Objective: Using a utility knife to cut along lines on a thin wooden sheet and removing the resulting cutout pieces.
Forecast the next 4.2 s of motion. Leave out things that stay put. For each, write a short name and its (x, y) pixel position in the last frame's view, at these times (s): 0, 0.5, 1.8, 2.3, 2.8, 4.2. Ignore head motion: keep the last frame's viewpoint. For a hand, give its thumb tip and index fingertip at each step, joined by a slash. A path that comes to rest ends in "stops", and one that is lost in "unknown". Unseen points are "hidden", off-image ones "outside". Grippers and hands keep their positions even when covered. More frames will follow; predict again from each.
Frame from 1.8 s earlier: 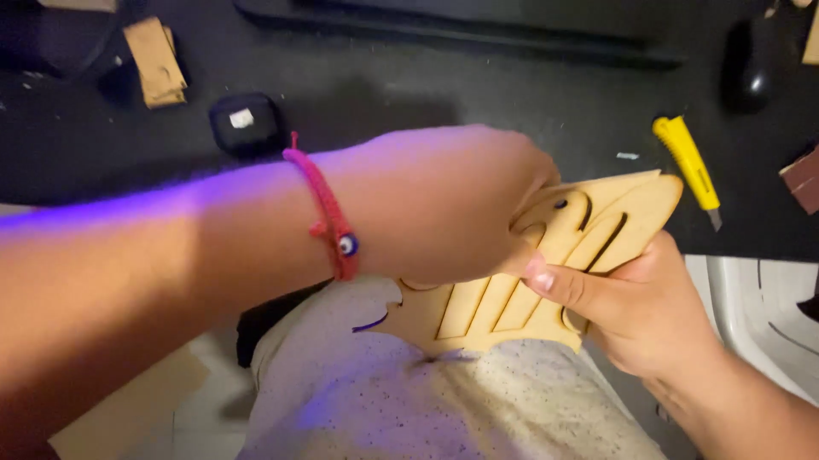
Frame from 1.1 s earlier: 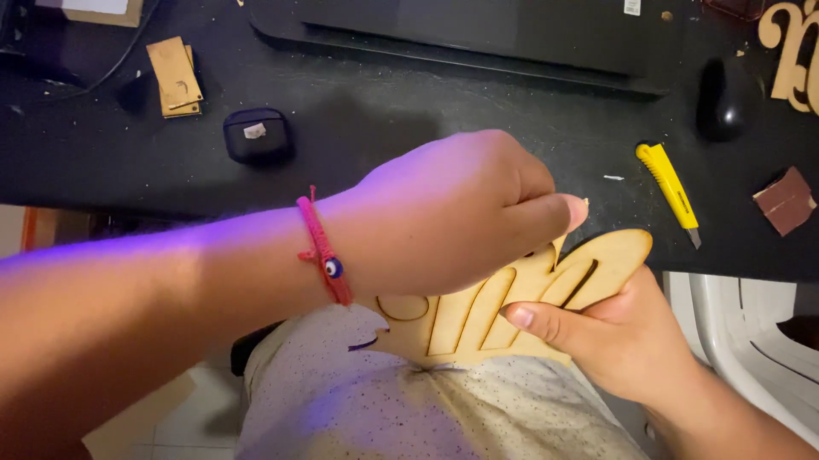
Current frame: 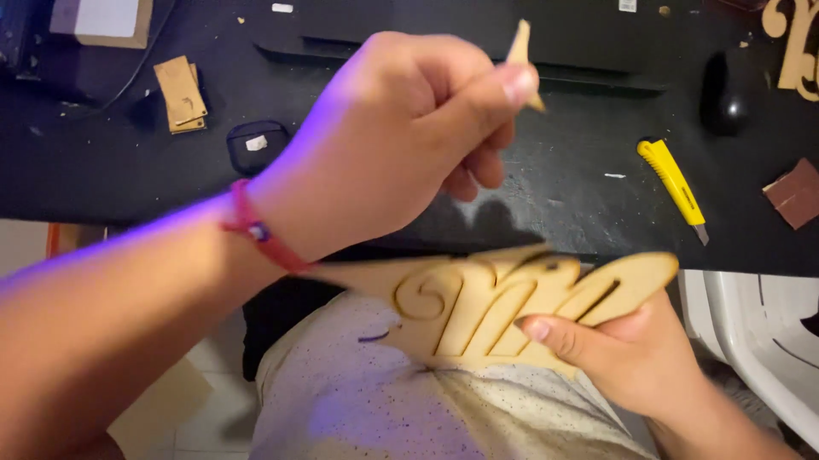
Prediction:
laser-cut wooden sheet with letter M: (493, 307) (524, 182) (525, 177) (528, 176) (670, 169) (569, 203)
left hand: (521, 69)/(496, 147) (478, 164)/(459, 190) (464, 275)/(491, 206) (488, 223)/(496, 235) (541, 199)/(528, 193) (520, 237)/(513, 216)
right hand: (528, 328)/(517, 297) (588, 187)/(567, 173) (730, 135)/(721, 120) (586, 262)/(583, 242) (666, 277)/(775, 240) (657, 269)/(627, 239)

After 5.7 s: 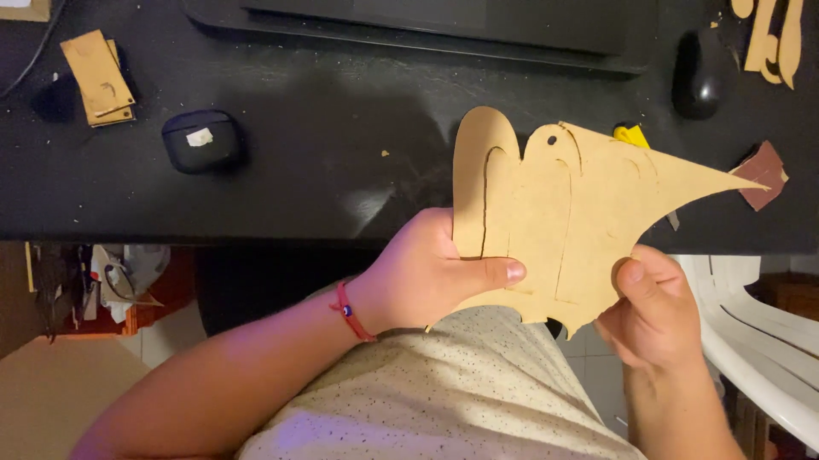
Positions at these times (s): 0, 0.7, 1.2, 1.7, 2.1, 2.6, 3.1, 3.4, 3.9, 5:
laser-cut wooden sheet with letter M: (563, 220) (557, 204) (560, 207) (561, 210) (562, 209) (574, 215) (600, 258) (595, 326) (571, 252) (530, 277)
left hand: (520, 273)/(531, 250) (509, 255)/(522, 231) (510, 260)/(525, 238) (509, 263)/(522, 238) (508, 256)/(516, 234) (487, 262)/(495, 278) (473, 254)/(465, 287) (486, 265)/(508, 265) (455, 204)/(491, 207) (458, 305)/(459, 285)
right hand: (628, 269)/(589, 254) (645, 264)/(583, 204) (640, 265)/(586, 203) (639, 265)/(584, 199) (576, 297)/(575, 245) (593, 295)/(577, 230) (590, 317)/(558, 287) (602, 328)/(581, 310) (576, 315)/(561, 296) (545, 327)/(537, 264)

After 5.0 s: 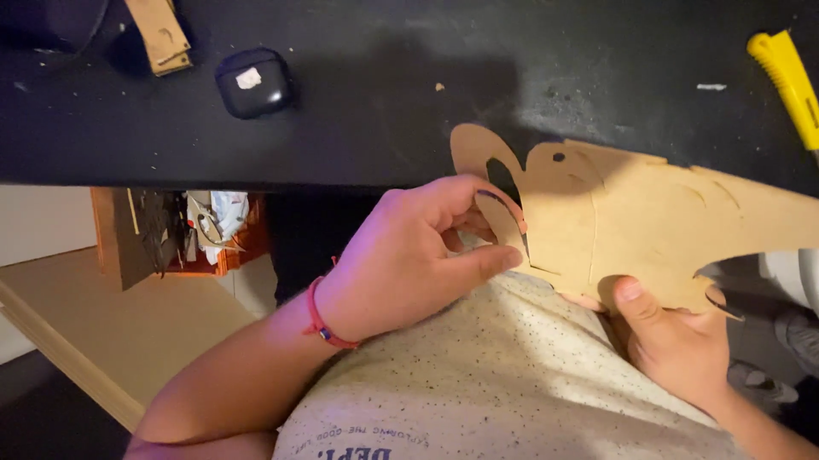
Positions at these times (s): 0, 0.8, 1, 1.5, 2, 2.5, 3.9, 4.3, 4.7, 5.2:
laser-cut wooden sheet with letter M: (608, 224) (616, 214) (615, 236) (627, 244) (679, 195) (784, 157) (580, 95) stops
long wooden offcut with rounded tip: (507, 236) (512, 302) (510, 306) (519, 336) (519, 336) (496, 335) (550, 261) (597, 214) hidden hidden
left hand: (515, 253)/(517, 231) (513, 274)/(512, 289) (513, 281)/(516, 288) (519, 302)/(519, 308) (529, 302)/(510, 323) (492, 333)/(492, 336) (580, 213)/(548, 262) (559, 172)/(528, 201) (457, 116)/(462, 159) (478, 115)/(478, 136)
right hand: (623, 284)/(619, 212) (619, 276)/(629, 291) (630, 289)/(613, 236) (636, 292)/(659, 226) (670, 274)/(693, 194) (774, 239)/(737, 171) (588, 318)/(534, 204) (653, 243)/(638, 197) unknown

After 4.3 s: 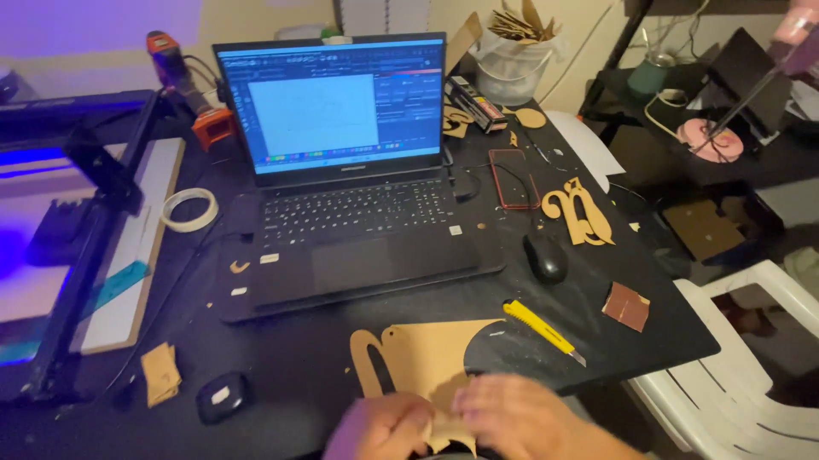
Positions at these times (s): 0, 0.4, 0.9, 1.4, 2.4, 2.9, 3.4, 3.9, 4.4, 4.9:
laser-cut wooden sheet with letter M: (420, 360) (420, 360) (420, 360) (421, 367) (455, 406) (469, 415) (463, 406) (459, 405) (453, 408) (456, 445)
long wooden offcut with rounded tip: (448, 431) (524, 22) hidden hidden hidden hidden hidden hidden hidden hidden
left hand: (423, 409)/(414, 434) (359, 387)/(370, 415) (365, 386)/(370, 398) (374, 420)/(372, 411) (399, 395)/(400, 403) (399, 397)/(403, 399) (415, 444)/(429, 435) (411, 448)/(426, 437) (395, 445)/(406, 442) outside
right hand: (474, 440)/(456, 413) (518, 69)/(550, 43) (539, 218)/(541, 185) (504, 430)/(500, 403) (687, 398)/(669, 379) (531, 455)/(490, 420) (498, 425)/(463, 389) (491, 420)/(452, 396) (526, 430)/(501, 410) (547, 418)/(499, 386)

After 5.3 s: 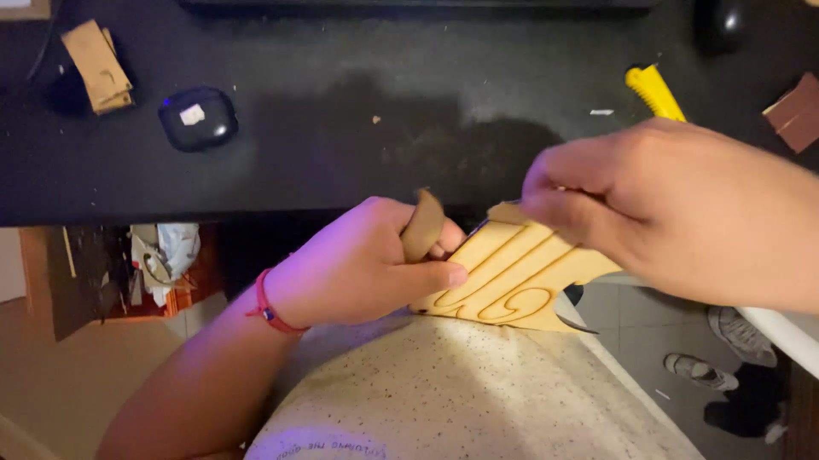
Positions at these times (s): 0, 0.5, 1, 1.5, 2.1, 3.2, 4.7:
laser-cut wooden sheet with letter M: (514, 268) (511, 276) (512, 271) (498, 254) (471, 135) (449, 133) (442, 133)
yellow utility knife: (659, 98) (659, 98) (659, 98) (659, 98) (659, 98) (616, 160) (578, 165)
left hand: (452, 272)/(408, 280) (455, 287)/(430, 300) (452, 280)/(425, 293) (438, 268)/(404, 285) (455, 181)/(453, 174) (435, 153)/(441, 105) (432, 147)/(439, 101)
right hand: (529, 206)/(575, 233) (503, 189)/(577, 219) (488, 171)/(574, 209) (576, 231)/(539, 226) (656, 154)/(670, 79) (556, 170)/(566, 148) (504, 156)/(519, 147)

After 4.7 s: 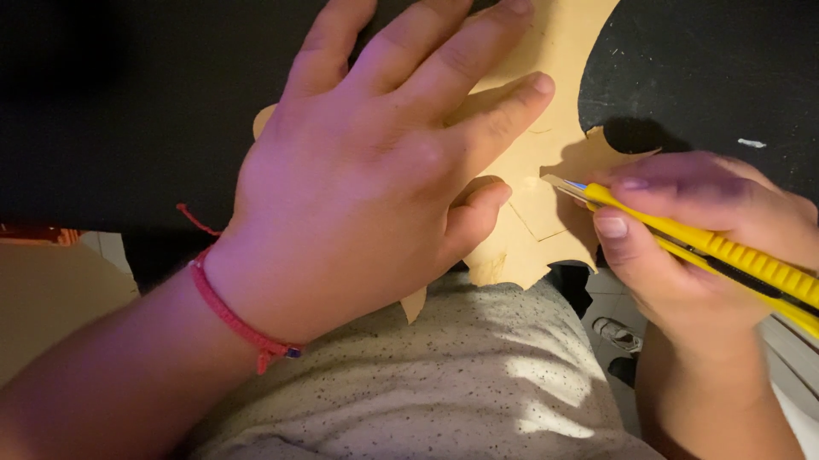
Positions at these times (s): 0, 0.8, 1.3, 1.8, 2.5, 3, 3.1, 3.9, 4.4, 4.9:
yellow utility knife: (710, 253) (706, 270) (707, 274) (710, 275) (725, 267) (715, 268) (714, 267) (713, 278) stops
right hand: (595, 201)/(625, 195) (593, 209)/(614, 212) (603, 221)/(626, 218) (604, 225)/(623, 216) (618, 238)/(644, 220) (606, 229)/(631, 216) (607, 230)/(629, 217) (605, 232)/(626, 235) (612, 241)/(633, 234) (620, 248)/(636, 243)

